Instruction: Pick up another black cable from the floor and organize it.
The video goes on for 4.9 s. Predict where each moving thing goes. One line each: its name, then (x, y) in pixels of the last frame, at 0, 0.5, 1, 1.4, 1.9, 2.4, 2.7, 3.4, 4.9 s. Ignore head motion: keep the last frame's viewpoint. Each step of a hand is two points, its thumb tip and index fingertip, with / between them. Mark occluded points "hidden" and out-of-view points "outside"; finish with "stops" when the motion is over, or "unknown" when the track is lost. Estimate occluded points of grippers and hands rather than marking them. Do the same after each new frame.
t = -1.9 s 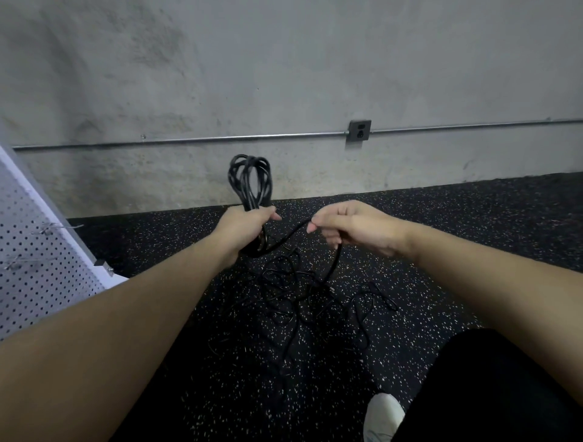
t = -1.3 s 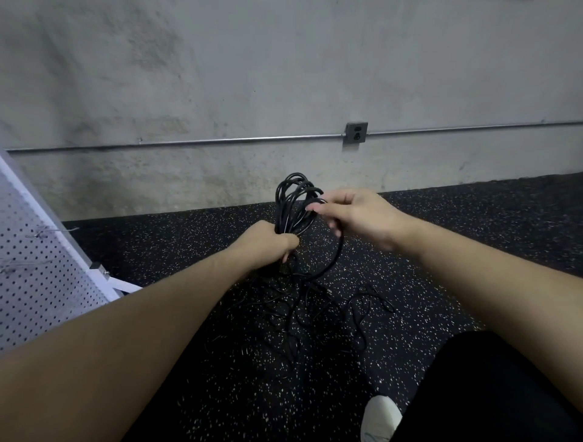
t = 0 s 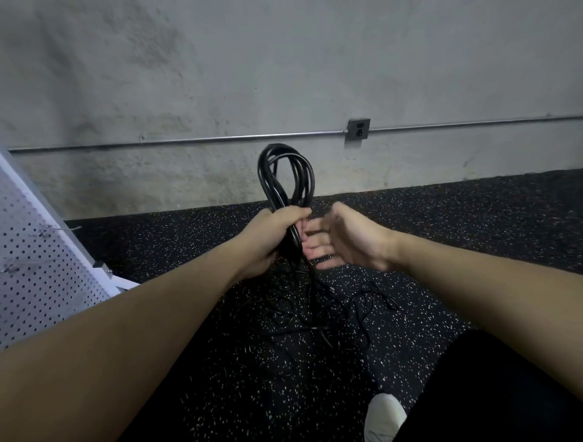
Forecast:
black power cable: (288, 202) (253, 187) (295, 217) (291, 216) (280, 214) (261, 208) (268, 214) (298, 220) (311, 225)
left hand: (313, 212)/(309, 230) (281, 189)/(288, 199) (323, 237)/(310, 241) (295, 240)/(287, 251) (284, 237)/(271, 250) (274, 224)/(269, 243) (278, 230)/(276, 250) (298, 243)/(289, 263) (317, 232)/(302, 242)
right hand: (319, 218)/(295, 239) (311, 269)/(334, 271) (317, 237)/(331, 216) (326, 218)/(319, 210) (342, 220)/(332, 215) (313, 233)/(299, 236) (325, 185)/(310, 201) (327, 170)/(313, 179) (321, 164)/(322, 172)

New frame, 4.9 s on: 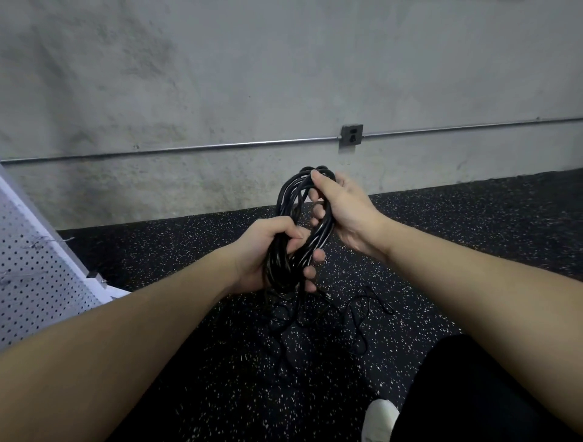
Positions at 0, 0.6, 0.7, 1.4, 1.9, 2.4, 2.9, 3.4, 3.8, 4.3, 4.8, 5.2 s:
black power cable: (301, 232) (255, 197) (247, 193) (264, 219) (288, 238) (289, 238) (271, 218) (272, 214) (277, 216) (284, 217) (246, 199) (245, 193)
left hand: (306, 240)/(290, 250) (275, 205)/(293, 199) (269, 200)/(285, 193) (285, 224)/(285, 243) (292, 264)/(298, 277) (285, 264)/(302, 279) (273, 235)/(302, 234) (279, 226)/(310, 218) (288, 228)/(314, 220) (289, 221)/(325, 215) (253, 201)/(276, 187) (254, 198)/(276, 186)
right hand: (310, 172)/(312, 180) (273, 259)/(280, 287) (278, 262)/(295, 271) (297, 227)/(335, 230) (310, 216)/(309, 214) (320, 203)/(306, 208) (305, 223)/(299, 225) (308, 216)/(298, 213) (309, 209)/(302, 201) (317, 198)/(317, 208) (298, 262)/(276, 241) (282, 228)/(296, 253)

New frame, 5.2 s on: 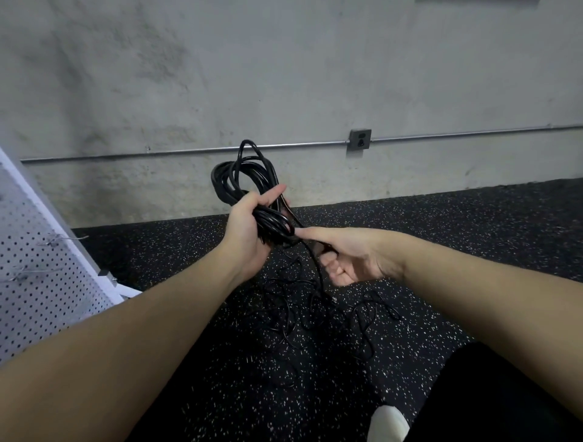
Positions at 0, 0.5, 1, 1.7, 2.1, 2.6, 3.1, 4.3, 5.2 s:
black power cable: (258, 196) (244, 193) (257, 205) (284, 226) (286, 227) (284, 226) (290, 229) (322, 227) (297, 209)
left hand: (266, 201)/(287, 189) (275, 193)/(274, 201) (280, 219)/(288, 213) (303, 251)/(299, 253) (302, 249)/(316, 258) (297, 254)/(303, 265) (293, 258)/(300, 267) (328, 234)/(324, 227) (312, 218)/(310, 230)
right hand: (294, 231)/(306, 256) (324, 214)/(314, 223) (298, 235)/(318, 247) (308, 237)/(305, 242) (305, 202)/(330, 213) (308, 194)/(307, 201) (305, 192)/(299, 208) (334, 162)/(346, 193) (328, 188)/(289, 230)

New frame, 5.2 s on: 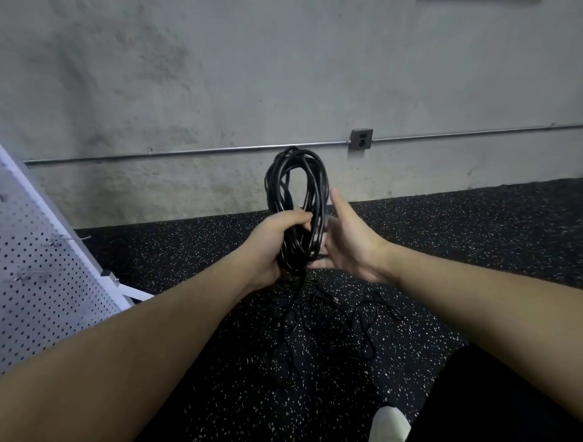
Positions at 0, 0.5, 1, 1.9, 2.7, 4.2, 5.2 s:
black power cable: (297, 210) (249, 193) (273, 217) (290, 227) (307, 229) (294, 242) (333, 271)
left hand: (312, 218)/(310, 230) (270, 198)/(270, 208) (289, 228)/(291, 236) (292, 239)/(308, 257) (319, 240)/(338, 247) (302, 288)/(291, 280) (303, 297)/(307, 278)
right hand: (328, 188)/(290, 230) (300, 283)/(327, 294) (302, 213)/(304, 226) (309, 207)/(348, 217) (311, 168)/(324, 178) (313, 218)/(330, 227) (319, 233)/(324, 254)

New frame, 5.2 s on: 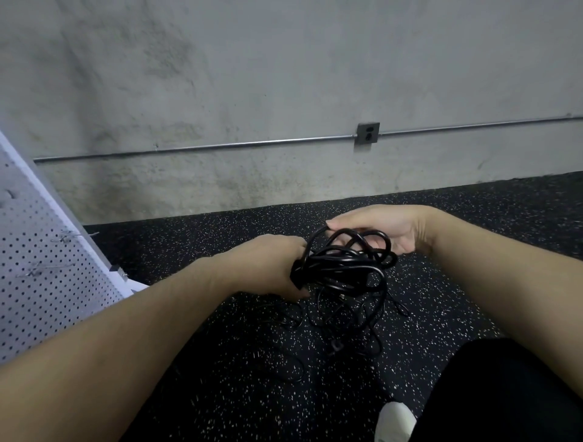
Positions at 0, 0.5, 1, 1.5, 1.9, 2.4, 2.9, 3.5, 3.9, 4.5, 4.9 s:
black power cable: (339, 266) (305, 215) (286, 218) (289, 207) (291, 207) (301, 203) (269, 187) (303, 245) (324, 245) (277, 214) (281, 230)
left hand: (308, 293)/(312, 273) (317, 249)/(318, 237) (290, 237)/(301, 239) (294, 220)/(304, 225) (295, 225)/(299, 225) (305, 216)/(292, 202) (264, 193)/(249, 184) (297, 218)/(293, 229) (310, 241)/(297, 245) (266, 199)/(246, 193) (272, 212)/(254, 218)
right hand: (325, 228)/(329, 250) (321, 222)/(333, 239) (292, 220)/(300, 238) (290, 195)/(290, 207) (290, 200)/(294, 207) (311, 180)/(314, 190) (300, 228)/(313, 237) (310, 184)/(313, 191) (315, 206)/(316, 210) (298, 254)/(298, 260) (299, 252)/(298, 245)

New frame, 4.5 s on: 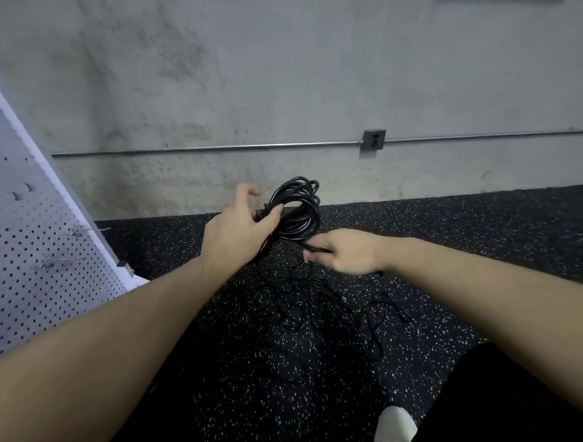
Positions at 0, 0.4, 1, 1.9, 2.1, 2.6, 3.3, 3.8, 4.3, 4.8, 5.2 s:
black power cable: (288, 215) (291, 231) (318, 241) (311, 243) (311, 243) (315, 240) (328, 240) (314, 244) (316, 238) stops
left hand: (278, 201)/(258, 194) (283, 214)/(264, 218) (314, 230)/(296, 240) (296, 235)/(308, 246) (294, 242)/(305, 252) (298, 241)/(306, 240) (337, 223)/(335, 233) (318, 236)/(320, 234) (322, 232)/(327, 223) (321, 228)/(324, 215) (322, 225)/(320, 212)
right hand: (307, 255)/(306, 261) (309, 253)/(307, 246) (305, 216)/(325, 189) (315, 219)/(314, 210) (311, 219)/(317, 207) (302, 204)/(304, 199) (316, 200)/(316, 195) (319, 217)/(318, 202) (331, 213)/(323, 196) (331, 211)/(318, 191) (334, 213)/(322, 197)

